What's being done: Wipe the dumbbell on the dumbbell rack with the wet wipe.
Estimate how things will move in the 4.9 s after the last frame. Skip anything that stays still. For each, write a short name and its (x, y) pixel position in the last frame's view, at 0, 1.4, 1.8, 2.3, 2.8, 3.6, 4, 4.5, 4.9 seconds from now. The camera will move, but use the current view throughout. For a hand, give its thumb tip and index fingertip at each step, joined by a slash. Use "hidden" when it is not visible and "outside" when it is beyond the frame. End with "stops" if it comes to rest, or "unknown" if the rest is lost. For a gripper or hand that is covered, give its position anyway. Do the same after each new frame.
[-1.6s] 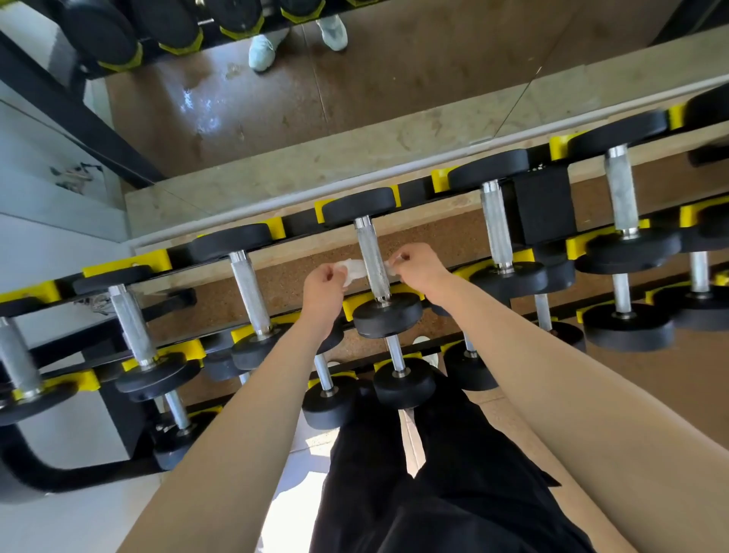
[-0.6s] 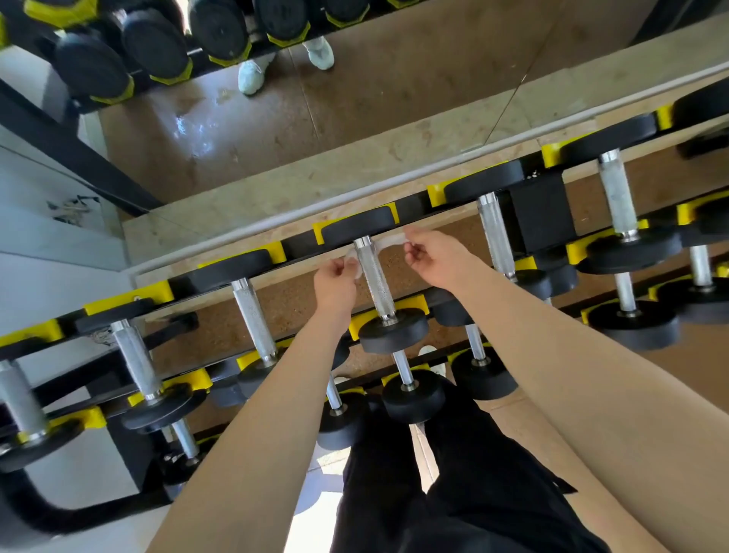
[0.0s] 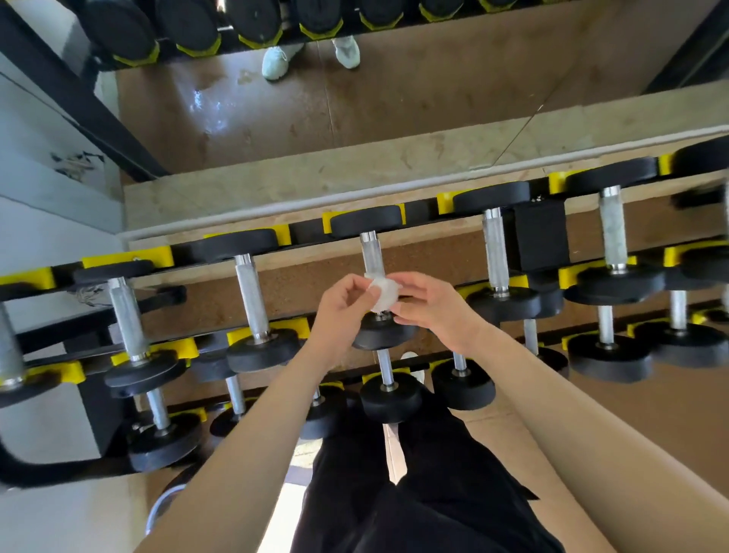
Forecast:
white wet wipe: (384, 293) (381, 310) (416, 283) (497, 322) (528, 243) (488, 245) (505, 272) (491, 288) (500, 288)
left hand: (374, 291)/(374, 296) (373, 325)/(365, 321) (374, 325)/(366, 322) (429, 323)/(428, 313) (510, 307)/(491, 303) (503, 310)/(492, 304) (531, 296)/(510, 266) (473, 287)/(472, 281) (517, 292)/(497, 289)
right hand: (391, 308)/(386, 283) (386, 311)/(398, 310) (422, 289)/(429, 291) (491, 315)/(490, 314) (527, 240)/(527, 235) (496, 243)/(494, 246) (510, 277)/(507, 277) (508, 286)/(509, 282) (514, 285)/(526, 294)

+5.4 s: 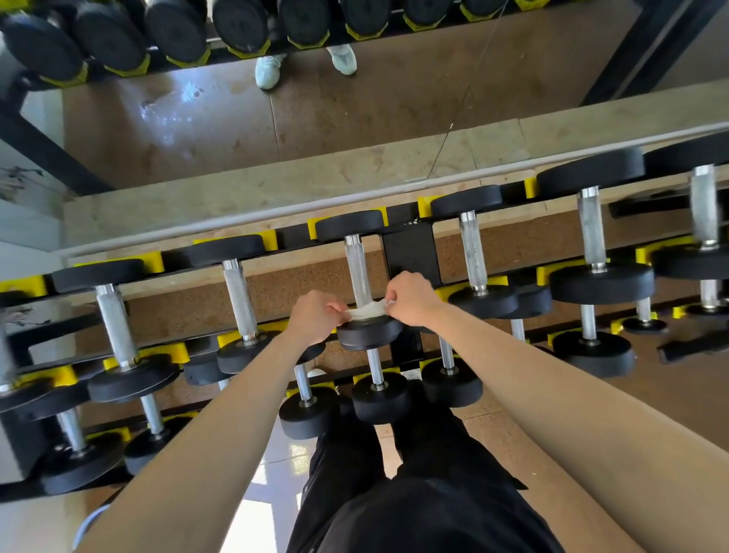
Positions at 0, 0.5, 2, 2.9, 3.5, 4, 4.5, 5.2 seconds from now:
white wet wipe: (368, 310) (381, 299) (369, 252) (363, 311) (327, 272) (341, 258) (344, 244) (383, 250)
left hand: (345, 314)/(348, 314) (352, 301)/(351, 303) (338, 253)/(340, 261) (327, 312)/(327, 322) (311, 269)/(313, 265) (339, 255)/(345, 254) (322, 253)/(325, 254) (341, 270)/(344, 271)
right hand: (388, 305)/(389, 304) (402, 295)/(402, 291) (393, 246)/(392, 246) (387, 308)/(392, 306) (385, 269)/(384, 268) (365, 254)/(361, 250) (363, 246)/(367, 237) (394, 250)/(399, 242)

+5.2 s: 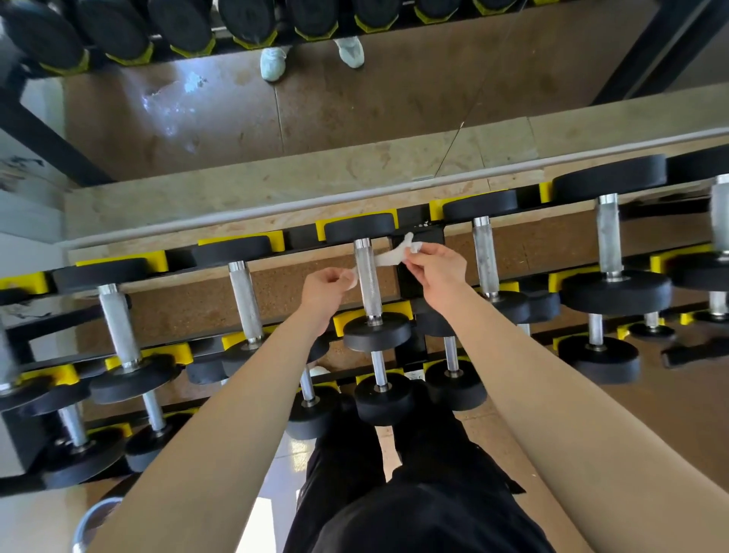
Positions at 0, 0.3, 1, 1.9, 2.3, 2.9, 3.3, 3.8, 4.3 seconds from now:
white wet wipe: (393, 254) (393, 270) (368, 319) (349, 271) (347, 250) (445, 315) (513, 245) (507, 277) (485, 282)
left hand: (350, 274)/(353, 275) (350, 292)/(352, 291) (342, 318)/(346, 320) (317, 260)/(323, 264) (324, 249)/(332, 250) (427, 309)/(437, 313) (471, 332)/(477, 322) (501, 336)/(492, 300) (485, 302)/(487, 311)
right hand: (404, 254)/(410, 246) (405, 273)/(406, 262) (395, 314)/(400, 313) (384, 268)/(385, 270) (372, 251)/(377, 246) (455, 320)/(443, 309) (520, 255)/(522, 240) (524, 284)/(521, 275) (504, 282)/(490, 281)

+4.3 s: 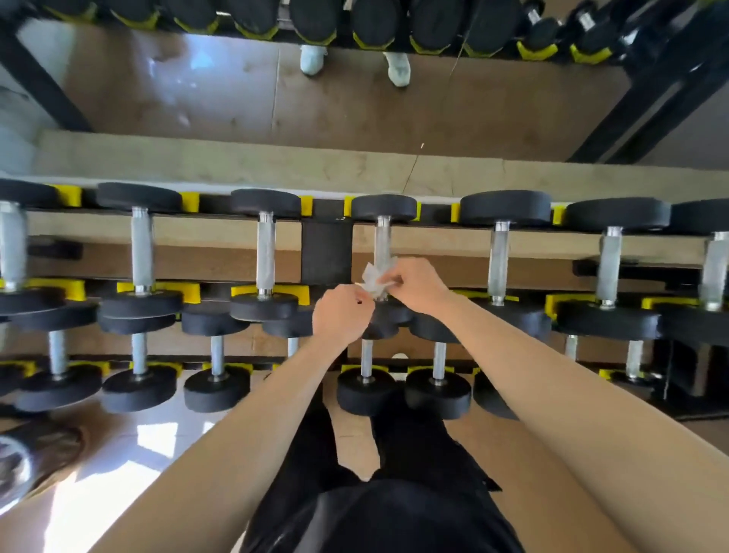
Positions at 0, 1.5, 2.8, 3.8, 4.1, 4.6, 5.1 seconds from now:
white wet wipe: (375, 280) (387, 295) (394, 257) (392, 237) (379, 254) (390, 292) (421, 268)
left hand: (364, 295)/(369, 307) (374, 292)/(374, 294) (369, 244)/(362, 245) (363, 228)/(363, 233) (349, 246)/(347, 250) (362, 287)/(360, 291) (362, 267)/(366, 266)
right hand: (391, 283)/(382, 281) (399, 292)/(396, 289) (416, 252)/(416, 256) (412, 239)/(411, 239) (399, 255)/(402, 257) (411, 292)/(413, 292) (446, 264)/(453, 261)

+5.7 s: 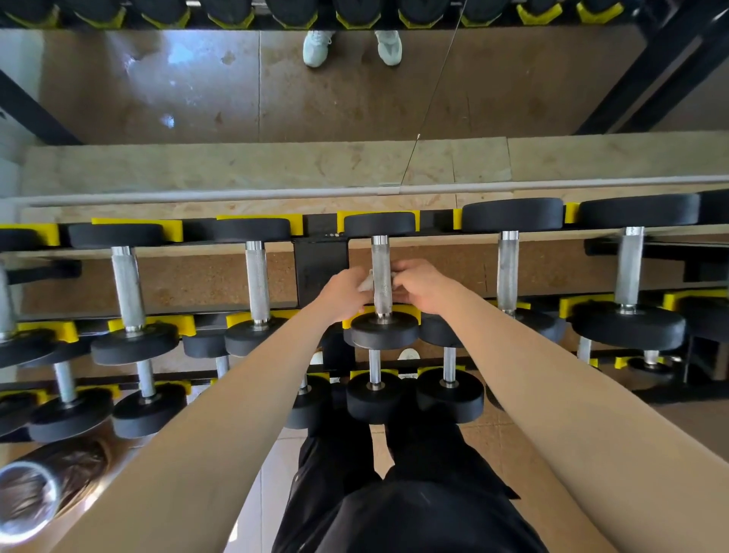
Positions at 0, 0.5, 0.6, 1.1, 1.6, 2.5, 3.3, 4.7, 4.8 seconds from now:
white wet wipe: (369, 282) (384, 295) (390, 300) (378, 308) (368, 278) (363, 248) (374, 292) (541, 309) (551, 281)
left hand: (376, 292)/(374, 281) (360, 291)/(362, 297) (364, 302)/(364, 308) (358, 312)/(362, 314) (347, 277)/(351, 271) (354, 259)/(355, 251) (364, 299)/(366, 303) (481, 359)/(475, 345) (499, 352)/(481, 330)
right hand: (390, 288)/(376, 275) (410, 304)/(404, 297) (412, 309)/(406, 302) (404, 312)/(401, 310) (401, 282)/(394, 279) (386, 246)/(388, 242) (403, 303)/(401, 299) (545, 319)/(552, 306) (558, 291)/(562, 275)

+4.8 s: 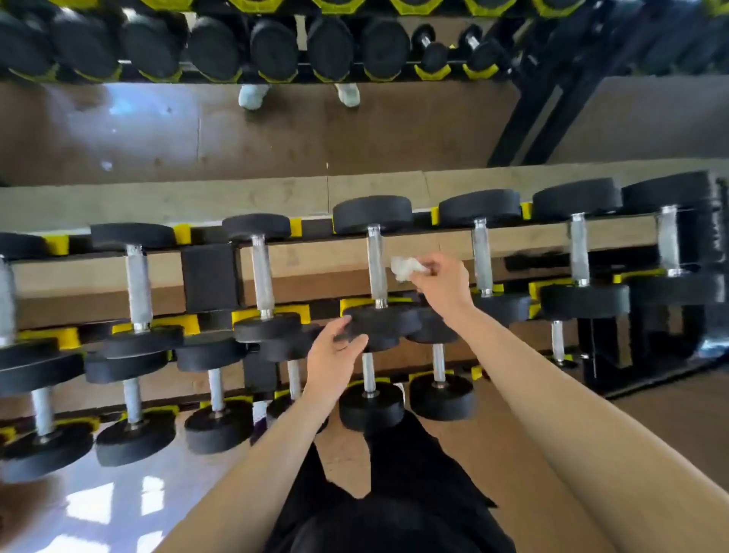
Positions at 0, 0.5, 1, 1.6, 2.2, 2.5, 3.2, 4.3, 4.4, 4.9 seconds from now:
white wet wipe: (408, 268) (387, 293) (368, 286) (383, 274) (391, 278) (381, 286) (387, 301) (378, 250) (381, 246) (368, 250)
left hand: (363, 334)/(351, 317) (381, 319)/(354, 317) (380, 320)/(353, 318) (379, 319)/(349, 322) (411, 287)/(404, 253) (364, 280)/(369, 281) (366, 300)/(358, 303) (354, 238)/(348, 242) (358, 236)/(352, 241) (348, 249)/(347, 251)
right hand: (412, 276)/(418, 263) (393, 297)/(389, 296) (378, 289)/(370, 285) (392, 284)/(387, 285) (396, 273)/(391, 268) (397, 283)/(392, 278) (408, 298)/(404, 296) (406, 240)/(406, 246) (407, 235)/(409, 242) (389, 243)/(390, 248)

